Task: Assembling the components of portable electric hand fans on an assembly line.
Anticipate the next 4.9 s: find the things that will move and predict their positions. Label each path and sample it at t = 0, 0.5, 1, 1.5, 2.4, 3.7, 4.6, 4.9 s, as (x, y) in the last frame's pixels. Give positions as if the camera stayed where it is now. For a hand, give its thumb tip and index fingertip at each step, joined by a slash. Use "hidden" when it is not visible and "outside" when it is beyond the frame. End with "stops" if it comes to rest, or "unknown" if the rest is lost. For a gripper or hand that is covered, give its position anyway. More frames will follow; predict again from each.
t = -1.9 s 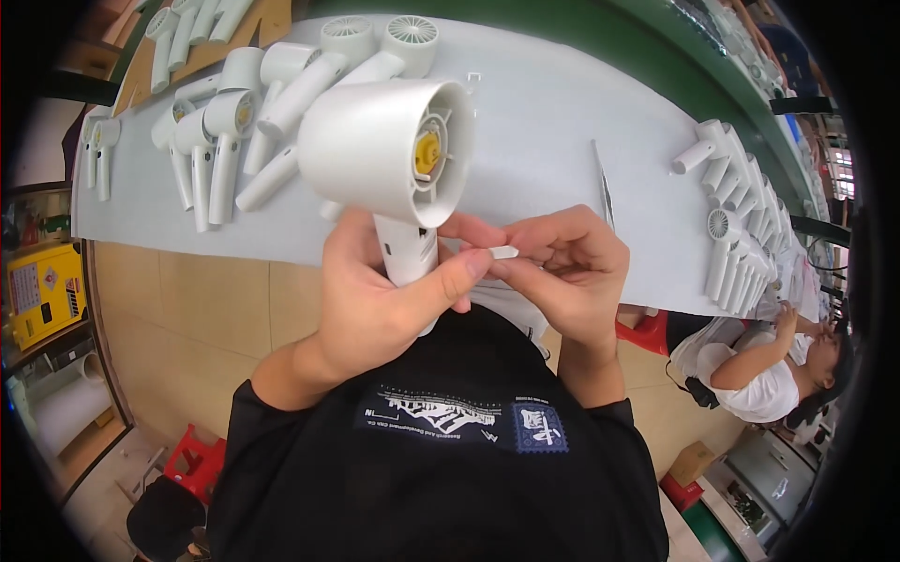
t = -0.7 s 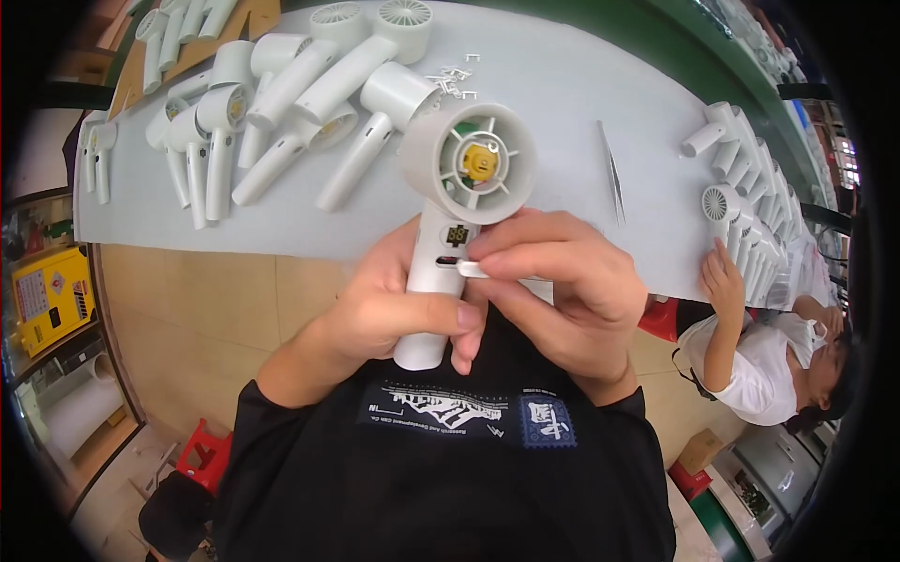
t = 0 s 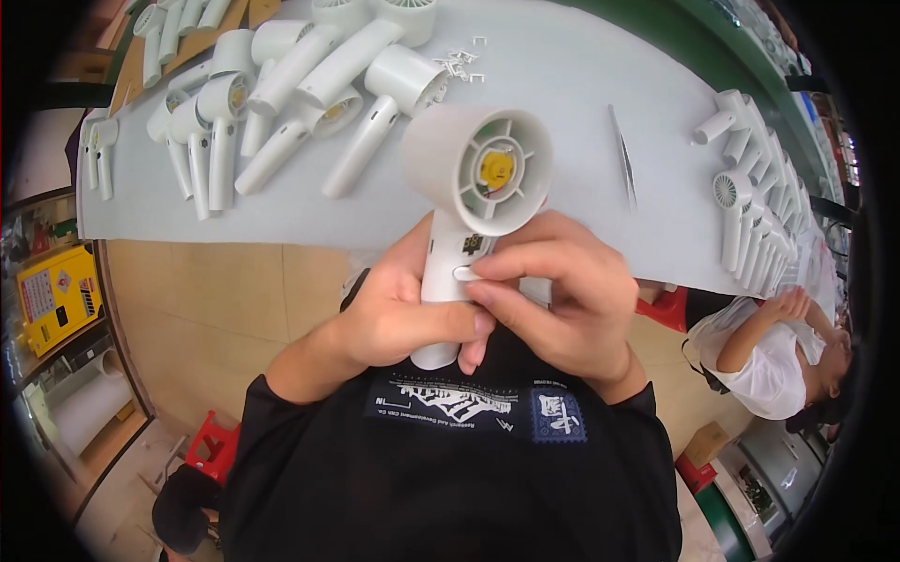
white hand fan body: (464, 228) (476, 237) (473, 242) (477, 246) (479, 260) (197, 49) outside outside
small white plastic button: (467, 274) (495, 288) (473, 293) (479, 301) (481, 316) hidden hidden hidden
left hand: (490, 316)/(509, 231) (489, 337)/(526, 245) (489, 334)/(513, 233) (492, 334)/(520, 226) (483, 346)/(513, 272) (244, 65)/(232, 44) outside outside
right hand: (488, 291)/(492, 264) (515, 295)/(529, 272) (499, 312)/(505, 288) (509, 327)/(518, 292) (485, 321)/(485, 243) (611, 219)/(606, 204) (722, 228)/(725, 232) (706, 223)/(720, 230)

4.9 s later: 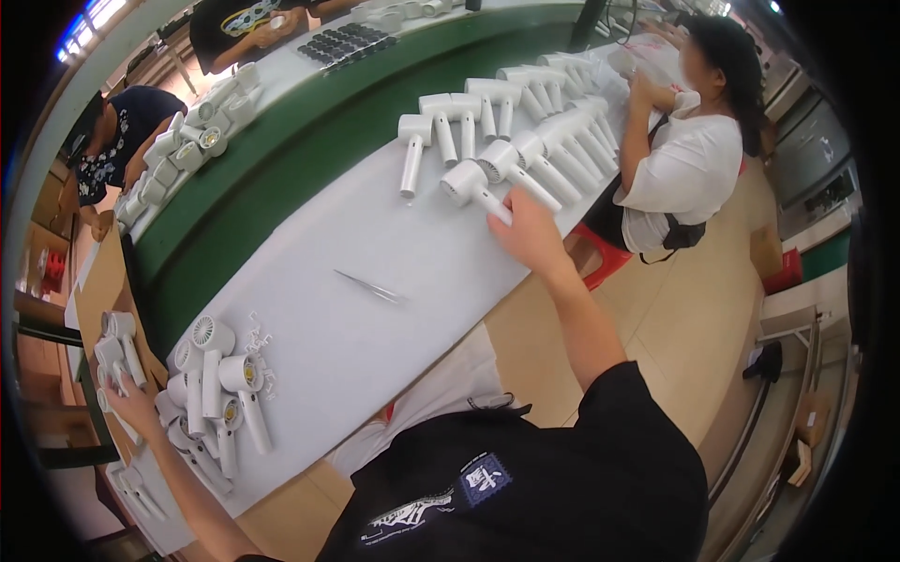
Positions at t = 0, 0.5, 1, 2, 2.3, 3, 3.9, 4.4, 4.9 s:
white hand fan body: (114, 368) (126, 405) stops
white hand fan body: (478, 194) (277, 393) (283, 419) (254, 383) (264, 373) (267, 386) (261, 398) (287, 391) (290, 387)
small white plastic button: hidden hidden hidden (300, 364) (298, 367) (309, 393) (336, 333) (351, 300) (351, 300)
metal tweezers: (370, 287) (370, 287) (370, 287) (370, 287) (370, 287) (370, 287) (370, 287) (370, 287) (377, 255)
left hand: (126, 372)/(117, 371) (292, 388)/(283, 369) (311, 420)/(307, 411) (292, 386)/(271, 359) (308, 385)/(282, 352) (321, 400)/(292, 367) (312, 419)/(288, 373) (325, 409)/(305, 367) (332, 404)/(310, 367)
right hand: (492, 218)/(508, 204) (373, 337)/(366, 326) (373, 271)/(379, 261) (304, 365)/(287, 359) (299, 369)/(288, 363) (307, 394)/(297, 384) (309, 351)/(296, 344) (385, 262)/(391, 250) (385, 270)/(387, 260)

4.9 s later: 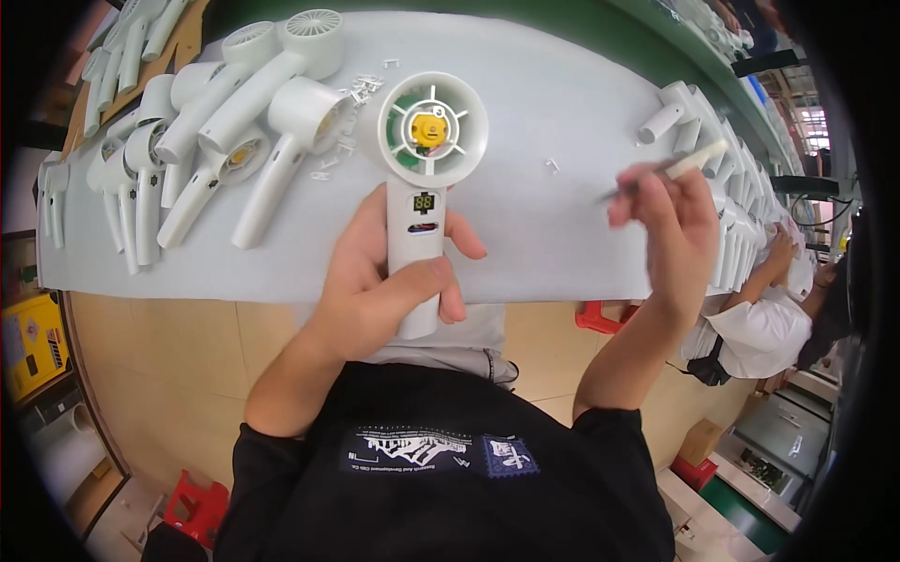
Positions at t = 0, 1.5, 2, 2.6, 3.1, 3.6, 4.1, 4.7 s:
white hand fan body: (420, 195) (446, 228) (449, 238) (445, 236) (391, 194) (387, 192) (416, 221) (443, 256)
small white plastic button: (551, 166) (551, 166) (551, 166) (551, 166) (551, 166) (542, 162) (479, 260) (443, 311)
metal tweezers: (664, 171) (574, 313) (581, 305) (567, 273) (608, 133) (596, 148) stops
left hand: (438, 264)/(443, 189) (463, 317)/(466, 214) (460, 319)/(468, 221) (460, 312)/(469, 226) (407, 250)/(417, 176) (404, 245)/(411, 173) (434, 290)/(439, 206) (451, 334)/(462, 236)
right hand: (632, 183)/(633, 176) (546, 304)/(555, 303) (538, 296)/(555, 280) (544, 264)/(561, 246) (611, 156)/(613, 152) (543, 178)/(549, 170) (484, 272)/(496, 245) (462, 313)/(461, 302)

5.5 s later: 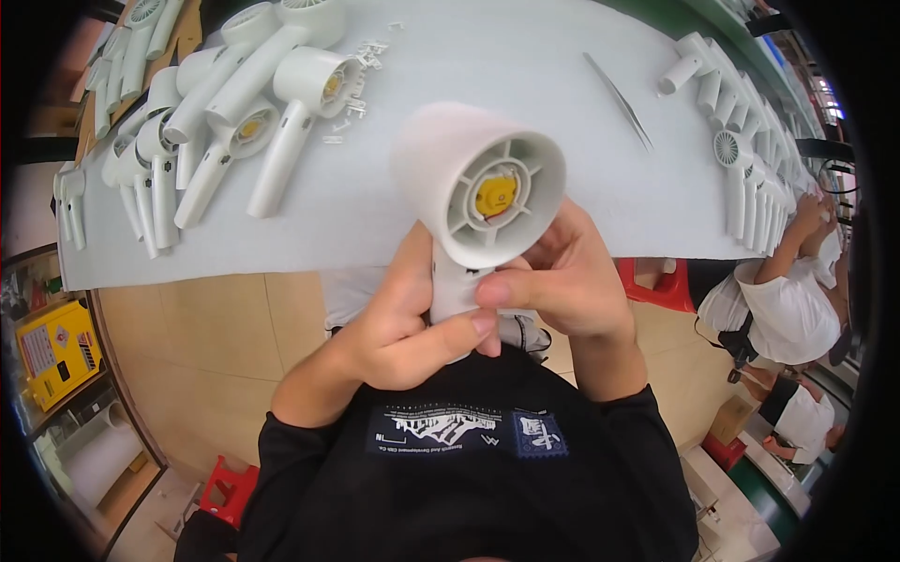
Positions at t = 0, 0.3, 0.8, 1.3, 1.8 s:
white hand fan body: (467, 244) (464, 252) (459, 250) (451, 255) (451, 270)
left hand: (485, 316)/(499, 224) (482, 313)/(499, 226) (474, 295)/(520, 244) (483, 329)/(521, 281) (516, 352)/(524, 338)
right hand: (479, 283)/(477, 209) (479, 284)/(485, 225) (481, 293)/(474, 212) (471, 307)/(471, 219) (482, 324)/(485, 235)

